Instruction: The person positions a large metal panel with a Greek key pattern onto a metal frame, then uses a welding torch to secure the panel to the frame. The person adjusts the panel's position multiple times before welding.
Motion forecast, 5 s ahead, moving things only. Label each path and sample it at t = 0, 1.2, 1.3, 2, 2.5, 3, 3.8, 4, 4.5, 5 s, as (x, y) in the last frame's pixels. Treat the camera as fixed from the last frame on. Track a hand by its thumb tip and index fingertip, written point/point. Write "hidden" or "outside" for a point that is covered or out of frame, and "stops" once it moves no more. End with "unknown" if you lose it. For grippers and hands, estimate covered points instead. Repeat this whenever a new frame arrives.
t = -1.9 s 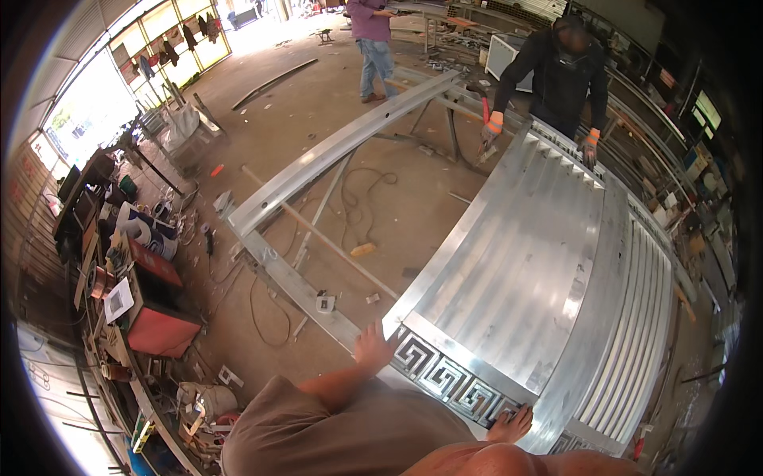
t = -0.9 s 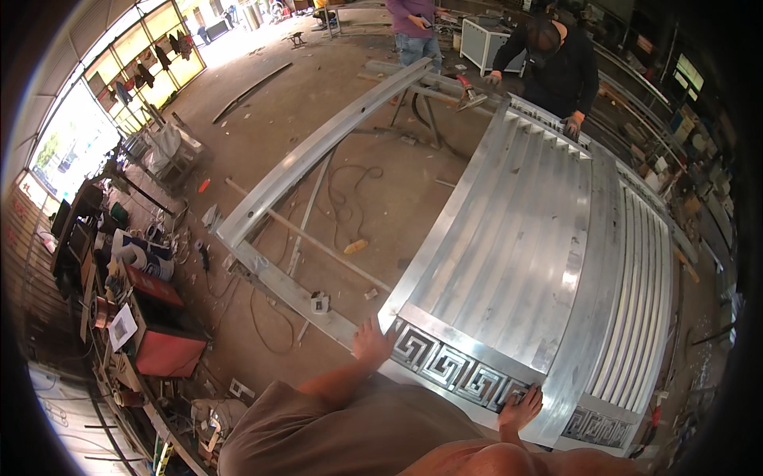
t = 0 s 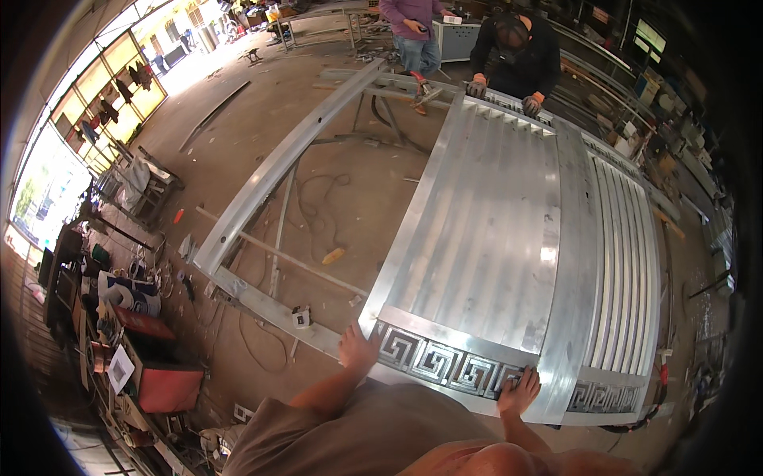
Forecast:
louvered metal gate panel with Greek key pattern: (483, 238) (487, 236) (487, 237) (486, 235) (479, 235) (476, 236) (487, 244) (487, 245) (484, 243) (488, 267)
left hand: (375, 333)/(352, 320) (374, 335)/(351, 320) (375, 336)/(351, 320) (375, 334)/(352, 321) (375, 334)/(354, 325) (375, 336)/(354, 324) (371, 334)/(348, 320) (371, 334)/(348, 320) (372, 333)/(348, 318) (366, 346)/(352, 327)
right hand: (510, 383)/(529, 368) (509, 384)/(528, 368) (508, 384)/(528, 369) (510, 384)/(529, 368) (510, 383)/(529, 367) (510, 381)/(530, 368) (509, 383)/(528, 368) (509, 382)/(528, 367) (507, 382)/(528, 367) (494, 400)/(504, 392)

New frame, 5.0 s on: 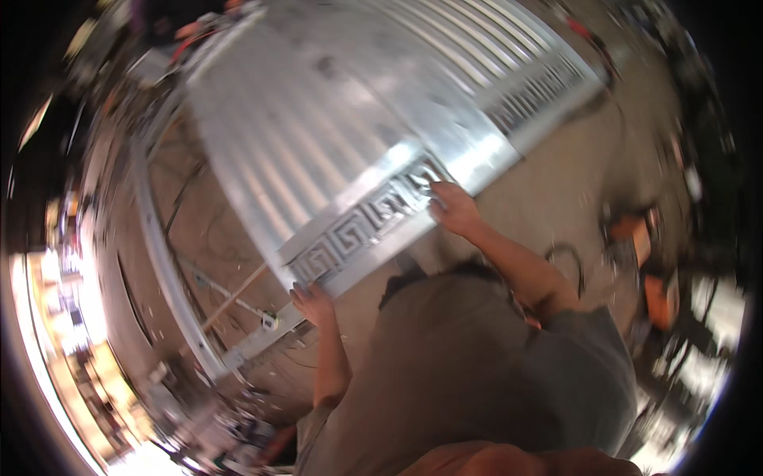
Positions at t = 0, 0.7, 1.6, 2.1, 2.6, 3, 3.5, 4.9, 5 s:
louvered metal gate panel with Greek key pattern: (312, 137) (291, 117) stops
left hand: (313, 285)/(293, 286) (476, 256)/(464, 249) (571, 139)/(564, 111) (557, 130)/(545, 106) (567, 121)/(549, 106) (597, 156)/(583, 152) (600, 179)/(591, 183) (634, 199)/(628, 191) (630, 196)/(622, 192)
right hand: (433, 204)/(433, 189) (518, 284)/(515, 279) (578, 266)/(573, 273) (606, 121)/(606, 119) (561, 74)/(557, 65) (562, 75)/(557, 63) (581, 96)/(571, 87) (604, 100)/(598, 107) (609, 105)/(603, 112)

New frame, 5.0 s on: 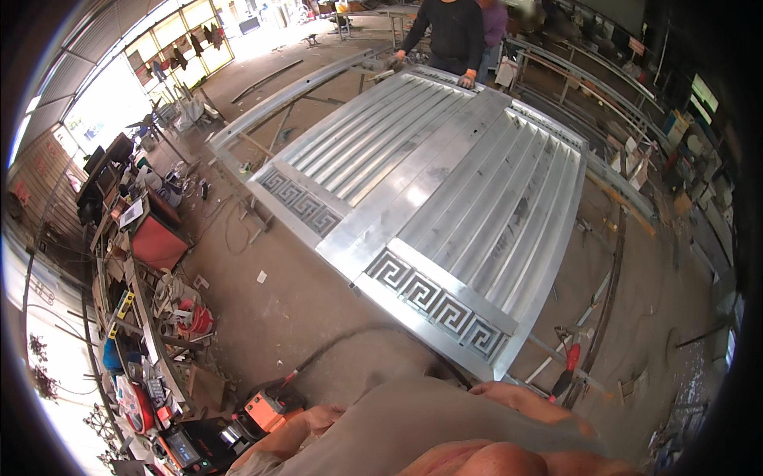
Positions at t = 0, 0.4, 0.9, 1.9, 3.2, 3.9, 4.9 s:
left hand: (350, 422)/(360, 419) (355, 419)/(362, 414) (354, 404)/(347, 398) (343, 427)/(352, 413) (345, 428)/(355, 418) (337, 388)/(339, 382) (302, 382)/(301, 383)
right hand: (467, 400)/(460, 399) (462, 409)/(454, 401) (454, 407)/(453, 397) (454, 395)/(447, 389) (446, 374)/(441, 372) (453, 350)/(454, 352) (350, 279)/(361, 258)

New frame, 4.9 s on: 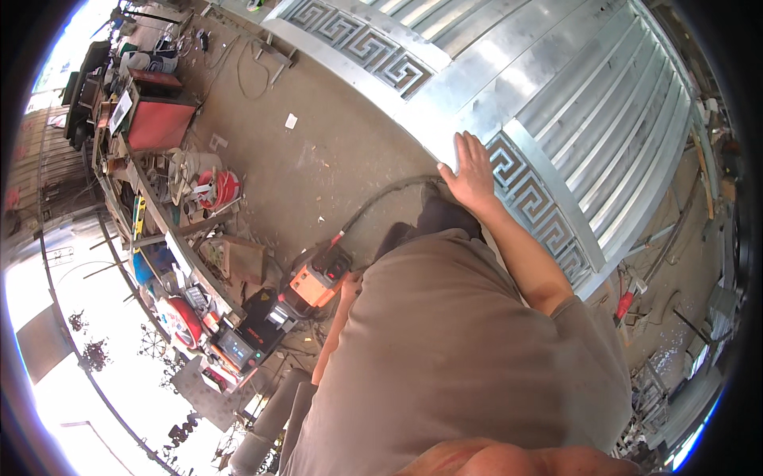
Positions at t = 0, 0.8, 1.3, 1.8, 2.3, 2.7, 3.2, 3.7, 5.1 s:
left hand: (363, 272)/(360, 270) (358, 107)/(370, 65) (353, 96)/(369, 70) (337, 98)/(360, 76) (340, 94)/(356, 78) (342, 84)/(360, 77) (347, 95)/(363, 79) (336, 78)/(359, 62) (336, 90)/(360, 67)
right hand: (443, 163)/(459, 134) (430, 150)/(455, 133) (433, 129)/(463, 128) (433, 108)/(458, 101) (429, 111)/(455, 106) (432, 110)/(458, 104) (435, 110)/(461, 104) (436, 112)/(461, 102) (415, 137)/(407, 145)

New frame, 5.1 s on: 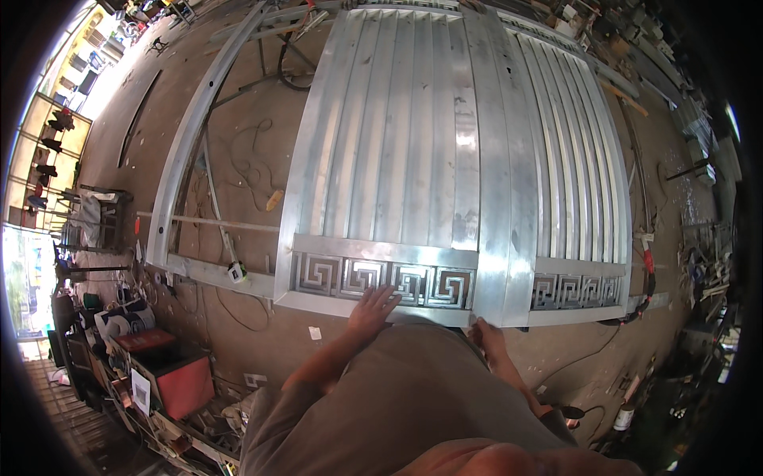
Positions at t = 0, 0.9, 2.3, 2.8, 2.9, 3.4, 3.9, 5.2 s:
louvered metal gate panel with Greek key pattern: (393, 149) (395, 147) (398, 177) (395, 202) (398, 201) (443, 139) (435, 87) (388, 158)
left hand: (392, 324)/(399, 296) (399, 323)/(398, 297) (405, 327)/(406, 313) (397, 324)/(406, 312) (397, 326)/(405, 312) (424, 347)/(430, 317) (444, 357)/(437, 317) (345, 308)/(351, 302)
right hand: (479, 319)/(472, 325) (474, 308)/(465, 308) (491, 316)/(478, 313) (493, 315)/(484, 310) (498, 318)/(491, 311) (551, 380)/(570, 343) (448, 336)/(454, 294) (402, 330)/(400, 309)

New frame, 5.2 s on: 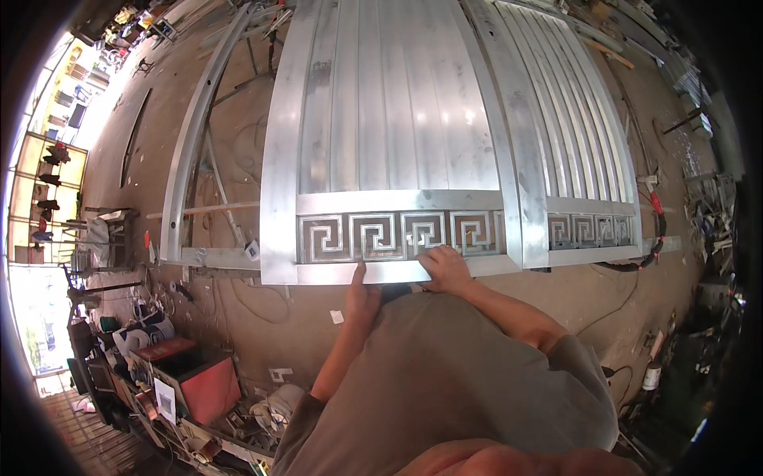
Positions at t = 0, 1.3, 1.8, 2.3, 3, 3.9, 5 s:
louvered metal gate panel with Greek key pattern: (387, 125) (405, 158) (404, 165) (400, 171) (397, 168) (395, 168) (386, 163)
left hand: (363, 267)/(369, 261) (368, 262)/(372, 269) (369, 266)/(373, 277) (374, 266)/(375, 276) (379, 271)/(375, 285) (324, 209)/(347, 193) (310, 184)/(292, 174)
right hand: (424, 282)/(419, 259) (424, 280)/(420, 258) (477, 213)/(483, 210) (496, 195)/(505, 198) (502, 196)/(506, 198) (494, 198)/(496, 196) (496, 198)/(495, 194)

